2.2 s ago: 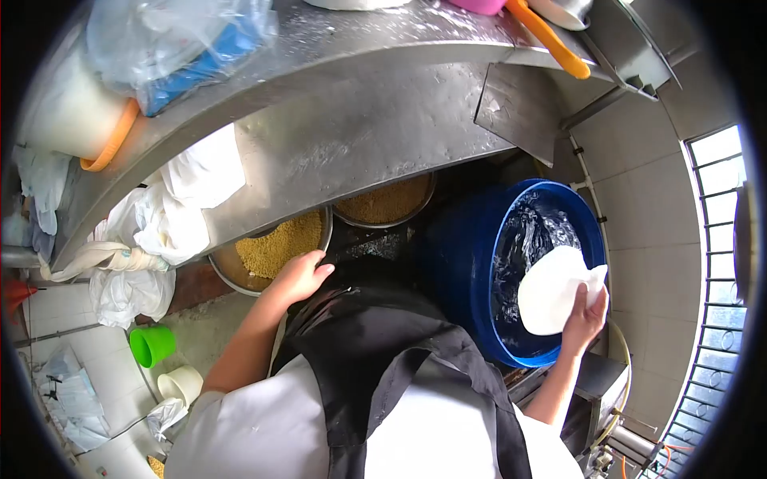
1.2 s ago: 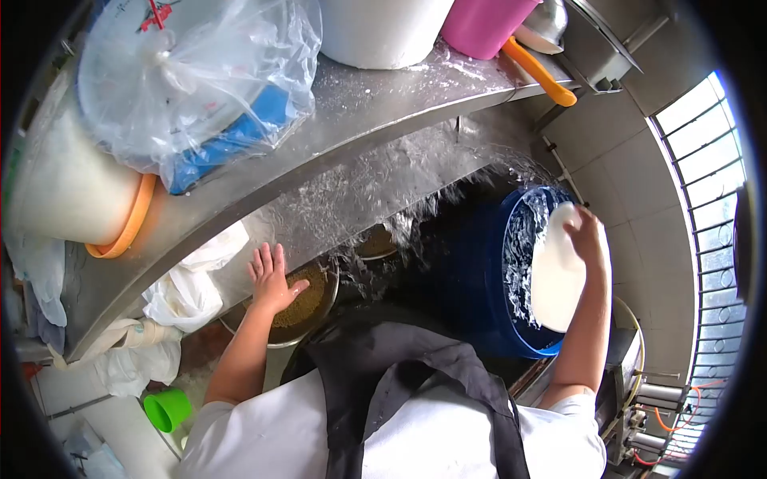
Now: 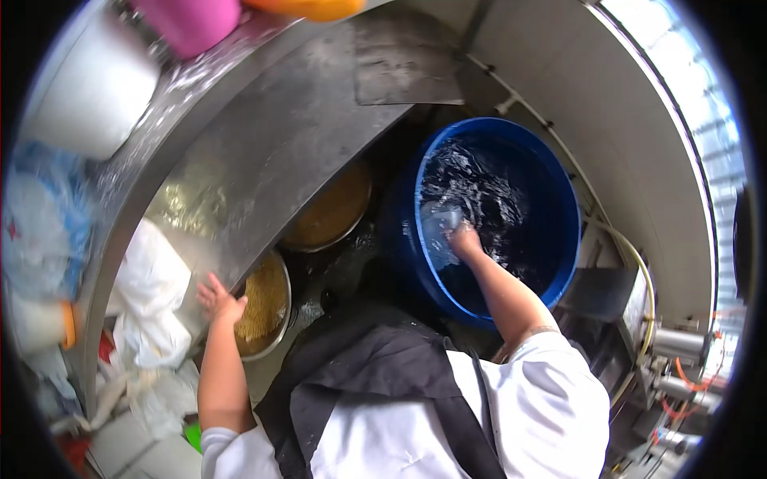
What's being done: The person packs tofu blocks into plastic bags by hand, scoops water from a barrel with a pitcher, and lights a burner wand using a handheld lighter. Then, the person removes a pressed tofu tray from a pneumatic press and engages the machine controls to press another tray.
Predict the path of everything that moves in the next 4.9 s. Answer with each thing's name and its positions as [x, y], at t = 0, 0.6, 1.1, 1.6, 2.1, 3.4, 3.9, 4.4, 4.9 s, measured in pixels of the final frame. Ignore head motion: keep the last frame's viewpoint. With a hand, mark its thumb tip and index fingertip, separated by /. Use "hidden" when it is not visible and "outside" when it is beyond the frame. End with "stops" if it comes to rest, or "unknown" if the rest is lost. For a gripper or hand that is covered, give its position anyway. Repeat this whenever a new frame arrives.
white plastic jug pitcher: [441, 230] [512, 286] [408, 379] [400, 455] outside outside outside outside outside
tray lined with white cloth: hidden [538, 413] [538, 413] [538, 413] [538, 413] outside outside [535, 453] [535, 439]
left hand: [243, 298]/[207, 270] [245, 303]/[209, 274] [240, 304]/[207, 275] [241, 298]/[212, 272] [394, 460]/[397, 446] outside/[491, 475] outside [477, 451]/[480, 445] [461, 448]/[458, 448]
right hand: [444, 226]/[455, 221] [557, 304]/[550, 292] [441, 365]/[438, 371] outside outside outside outside outside outside

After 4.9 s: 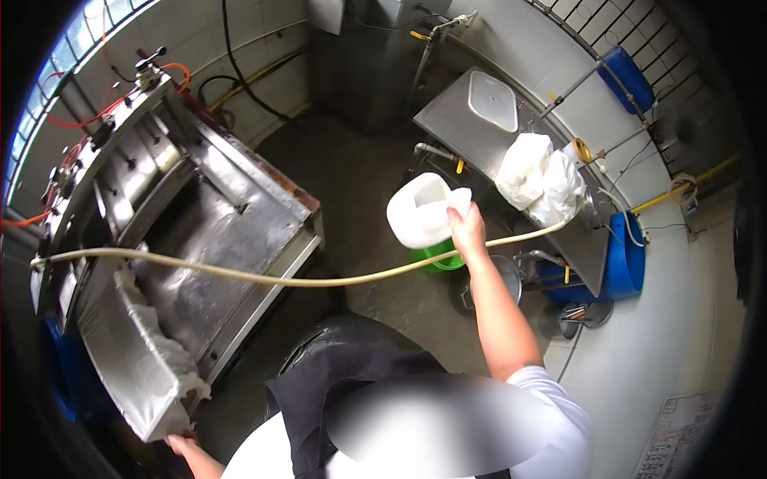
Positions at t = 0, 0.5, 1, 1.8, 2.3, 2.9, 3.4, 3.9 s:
white plastic jug pitcher: [424, 211] [481, 136] [484, 117] [484, 117] [484, 117] [484, 117] hidden hidden
long pale yellow hose: [306, 283] [306, 283] [363, 238] outside hidden hidden [170, 266] [161, 243]
left hand: [171, 426]/[177, 426] [277, 316]/[280, 320] [306, 224]/[317, 228] outside unknown
right hand: [451, 206]/[458, 203] [493, 120]/[504, 125] [428, 187]/[424, 192] [616, 86]/[596, 40] [626, 1]/outside [386, 13]/[385, 8] [320, 46]/[316, 45] outside

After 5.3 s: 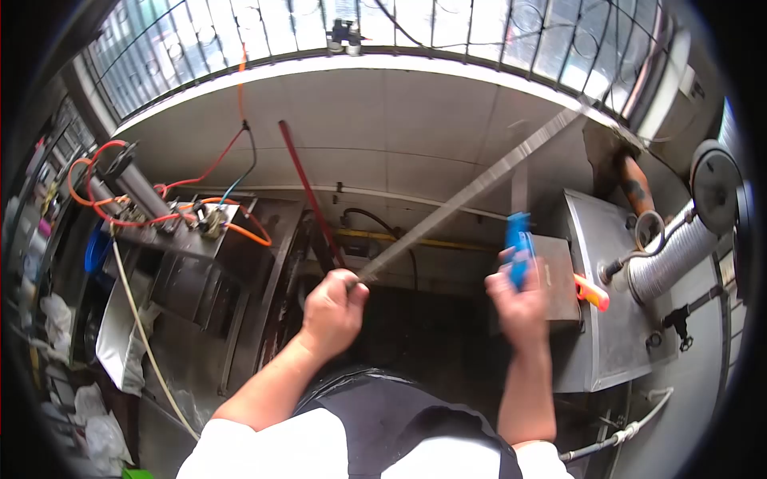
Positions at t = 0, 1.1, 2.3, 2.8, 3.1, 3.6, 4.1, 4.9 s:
metal burner wand: [461, 198] [318, 216] [336, 257] [352, 261] [350, 259] [359, 304] [374, 294] [389, 308]
blue handheld lighter: [518, 239] [307, 290] [416, 211] [457, 220] [500, 211] [582, 266] stops
left hand: [363, 285]/[355, 278] [263, 329]/[268, 330] [283, 367]/[275, 378] [291, 363]/[282, 374] [294, 360]/[286, 368] [307, 364]/[302, 361] [331, 344]/[321, 348] [338, 353]/[330, 356]
right hand: [494, 272]/[507, 260] [304, 307]/[313, 288] [410, 228]/[416, 218] [453, 237]/[462, 223] [499, 234]/[505, 213] [586, 266]/[592, 256] [420, 310]/[426, 305] [430, 312]/[429, 322]

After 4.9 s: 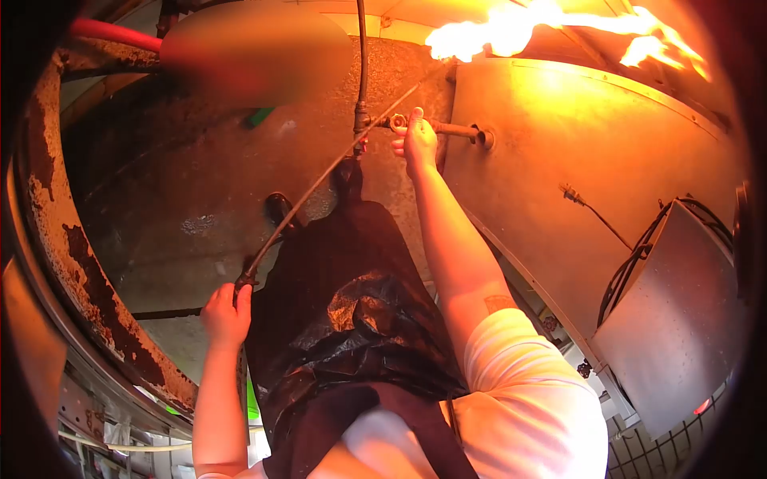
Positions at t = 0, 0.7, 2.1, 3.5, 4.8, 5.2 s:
white plastic jug pitcher: hidden hidden hidden hidden [461, 440] [472, 426]
metal burner wand: [330, 171] [424, 148] [396, 166] hidden hidden hidden
left hand: [247, 284]/[235, 291] [349, 178]/[351, 172] [322, 198]/[311, 190] unknown
right hand: [411, 108]/[404, 123] [393, 108]/[407, 112] [340, 194]/[345, 199] [512, 343]/[506, 333] [455, 461]/[452, 468] [447, 475]/[445, 471]

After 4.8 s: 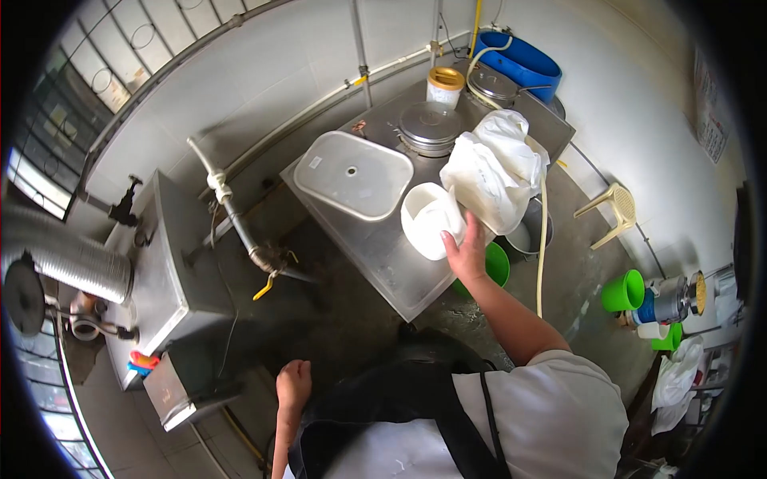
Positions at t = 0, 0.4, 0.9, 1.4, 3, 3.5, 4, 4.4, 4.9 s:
white plastic jug pitcher: [431, 220] [395, 247] [395, 247] [395, 247] hidden hidden hidden hidden hidden
long pale yellow hose: [542, 263] [542, 263] [542, 263] [542, 263] hidden hidden hidden outside outside
left hand: [305, 361]/[302, 364] [362, 267]/[356, 259] [362, 234]/[365, 210] [353, 238]/[347, 218] [618, 367]/[618, 365] [627, 364]/[625, 362] [625, 361]/[624, 361] [617, 359]/[616, 360] [616, 343]/[613, 345]
right hand: [446, 231]/[467, 211] [451, 262]/[458, 249] [493, 386]/[500, 388] [516, 381]/[525, 384] unknown

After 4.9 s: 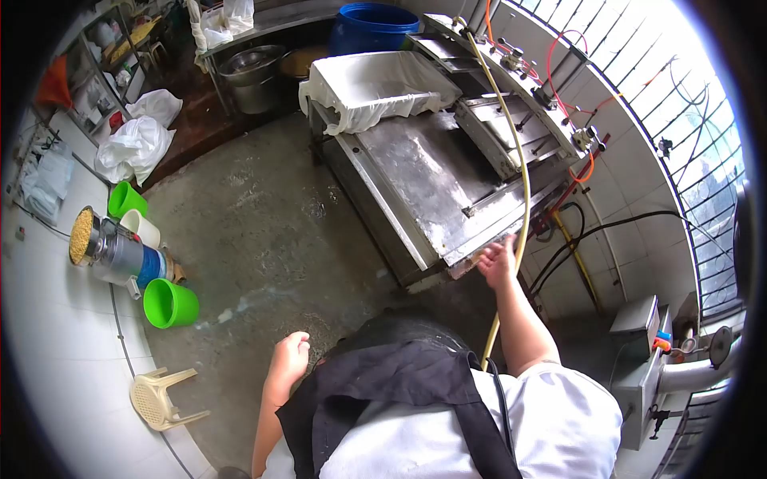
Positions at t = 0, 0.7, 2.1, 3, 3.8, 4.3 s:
long pale yellow hose: [524, 228] [481, 147] stops
tray lined with white cloth: [378, 87] [378, 87] [376, 80] [376, 80] [361, 78] [374, 90]
left hand: [309, 340]/[306, 334] [250, 257]/[248, 265] [287, 74]/[288, 64] [287, 88]/[283, 92] [240, 112]/[237, 118] [246, 110]/[246, 114]
right hand: [512, 232]/[491, 243] [312, 210]/[315, 208] [362, 103]/[390, 95] [365, 100]/[382, 90] [341, 105]/[356, 105] [377, 112]/[378, 115]

